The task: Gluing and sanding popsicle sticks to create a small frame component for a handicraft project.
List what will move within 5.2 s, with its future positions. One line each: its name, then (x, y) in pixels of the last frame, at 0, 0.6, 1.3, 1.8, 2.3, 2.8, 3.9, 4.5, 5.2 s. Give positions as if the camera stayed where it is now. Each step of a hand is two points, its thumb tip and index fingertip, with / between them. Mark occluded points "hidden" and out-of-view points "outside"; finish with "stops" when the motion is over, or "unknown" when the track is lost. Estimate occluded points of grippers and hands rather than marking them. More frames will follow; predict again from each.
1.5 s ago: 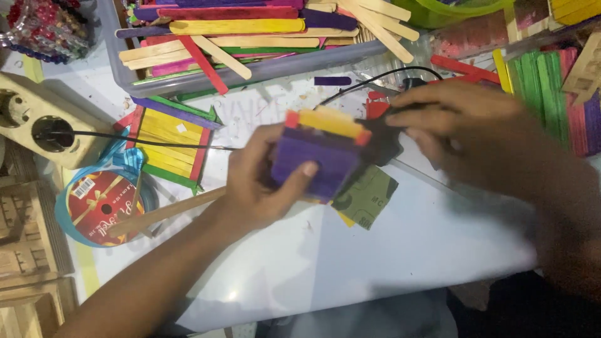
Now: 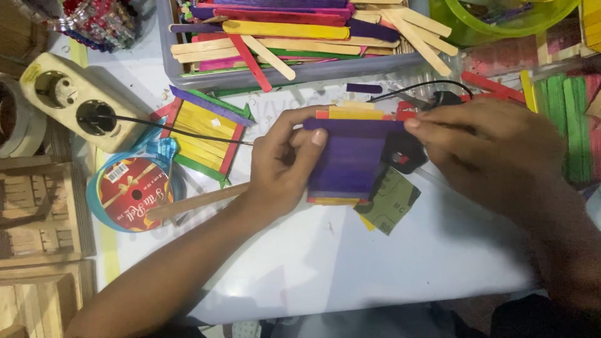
purple popsicle-stick box frame with red and yellow edges: (347, 158) (347, 172) (344, 174) (342, 174) (341, 174) (339, 175) (343, 185) (268, 181) (350, 216)
long purple popsicle stick: (362, 125) (376, 145) (378, 152) (377, 154) (376, 153) (374, 153) (415, 163) (445, 129) (405, 205)
left hand: (319, 135)/(328, 114) (320, 146)/(320, 148) (317, 147)/(324, 137) (323, 145)/(320, 148) (314, 143)/(321, 142) (300, 143)/(325, 137) (335, 143)/(339, 132) (302, 127)/(318, 136) (385, 206)/(396, 188)
right hand: (431, 129)/(412, 129) (402, 150)/(403, 139) (396, 160)/(394, 147) (392, 161)/(397, 152) (391, 159)/(392, 145) (391, 159)/(395, 146) (446, 175)/(436, 170) (471, 141)/(486, 137) (408, 209)/(402, 204)

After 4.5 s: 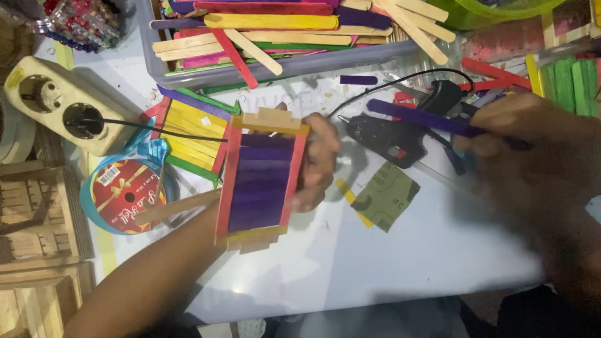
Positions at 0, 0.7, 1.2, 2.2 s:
purple popsicle-stick box frame with red and yellow edges: (261, 180) (345, 215) (323, 219) (323, 219)
long purple popsicle stick: (441, 123) (398, 206) (368, 160) (336, 151)
scissors with black, red and yellow handles: (455, 136) (455, 136) (482, 122) (511, 152)
left hand: (289, 125)/(306, 135) (375, 209)/(387, 189) (359, 179)/(369, 157) (328, 163)/(349, 134)
right hand: (469, 136)/(485, 131) (403, 209)/(397, 203) (498, 138)/(483, 113) (568, 217)/(587, 121)

